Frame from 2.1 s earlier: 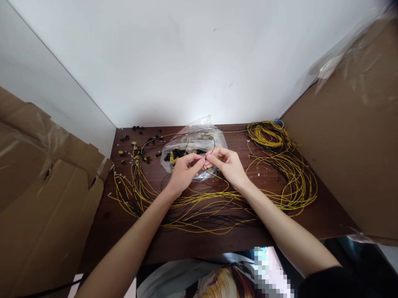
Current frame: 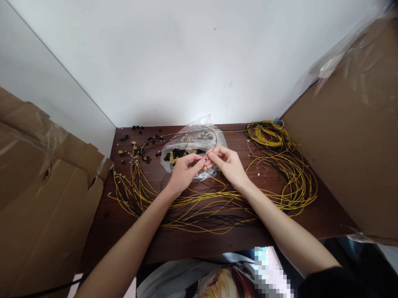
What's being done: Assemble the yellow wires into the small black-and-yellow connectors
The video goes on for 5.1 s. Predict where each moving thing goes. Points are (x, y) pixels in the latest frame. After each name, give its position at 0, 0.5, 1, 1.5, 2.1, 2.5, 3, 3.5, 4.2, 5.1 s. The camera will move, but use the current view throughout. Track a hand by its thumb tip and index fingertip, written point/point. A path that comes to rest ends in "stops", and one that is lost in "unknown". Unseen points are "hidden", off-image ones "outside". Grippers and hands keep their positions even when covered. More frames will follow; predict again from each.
thin yellow wire: (213, 177) (213, 177) (214, 178) (215, 177) (218, 170) (224, 170) (227, 168) (230, 167) (216, 148) (217, 147)
small black connector: (206, 159) (206, 159) (206, 159) (207, 159) (208, 156) (215, 149) (223, 144) (233, 145) (207, 157) (207, 158)
left hand: (208, 162)/(208, 163) (208, 162)/(207, 164) (208, 161)/(208, 164) (208, 161)/(207, 165) (206, 157)/(208, 158) (209, 159)/(211, 161) (219, 178)/(221, 173) (221, 182)/(221, 180) (208, 157)/(208, 166) (211, 163)/(213, 167)
right hand: (208, 153)/(208, 156) (210, 151)/(212, 156) (206, 156)/(208, 157) (209, 152)/(212, 155) (211, 151)/(213, 151) (219, 144)/(222, 145) (224, 141)/(225, 143) (229, 139)/(231, 146) (209, 154)/(210, 154) (207, 154)/(207, 153)

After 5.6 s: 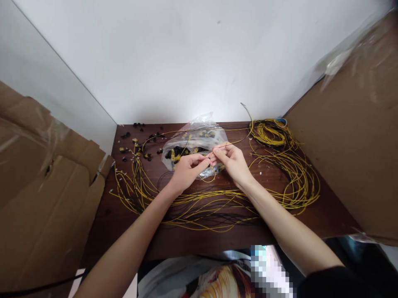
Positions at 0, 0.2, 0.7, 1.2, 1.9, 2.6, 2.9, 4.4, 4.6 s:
thin yellow wire: (223, 145) (224, 144) (224, 145) (224, 144) (231, 140) (229, 144) (228, 147) (224, 145) (226, 143)
small black connector: (210, 157) (210, 157) (208, 156) (209, 156) (217, 150) (211, 153) (208, 156) stops
left hand: (212, 161)/(213, 167) (212, 162)/(213, 167) (211, 160)/(213, 165) (212, 161)/(213, 165) (214, 163)/(215, 173) (211, 158)/(209, 155) (215, 166)/(209, 155) (210, 160)/(206, 162) (210, 160)/(207, 160)
right hand: (212, 149)/(213, 151) (212, 149)/(212, 150) (208, 153)/(210, 154) (211, 151)/(210, 150) (219, 144)/(220, 146) (212, 148)/(212, 151) (209, 152)/(208, 153) (209, 151)/(208, 154) (213, 147)/(213, 149)

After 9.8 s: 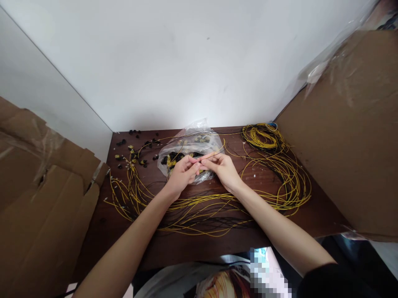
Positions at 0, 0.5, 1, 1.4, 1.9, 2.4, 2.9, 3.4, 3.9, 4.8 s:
thin yellow wire: (216, 152) (216, 153) (216, 153) (216, 154) (215, 152) (216, 151) (222, 146) (224, 145) (222, 147) (218, 151)
small black connector: (200, 161) (200, 162) (200, 162) (200, 162) (201, 161) (200, 157) (209, 152) (212, 149) (207, 154) (200, 161)
left hand: (205, 163)/(197, 166) (204, 163)/(197, 165) (204, 163)/(196, 165) (204, 163)/(197, 165) (203, 163)/(196, 166) (200, 158)/(200, 159) (188, 153)/(192, 155) (192, 157)/(193, 156) (190, 156)/(194, 154) (199, 165)/(199, 163)
right hand: (201, 161)/(201, 160) (201, 162)/(201, 158) (203, 159)/(204, 158) (201, 162)/(201, 160) (203, 158)/(204, 158) (204, 157)/(204, 156) (212, 150)/(214, 149) (216, 147)/(218, 147) (210, 152)/(212, 150) (207, 153)/(205, 156)

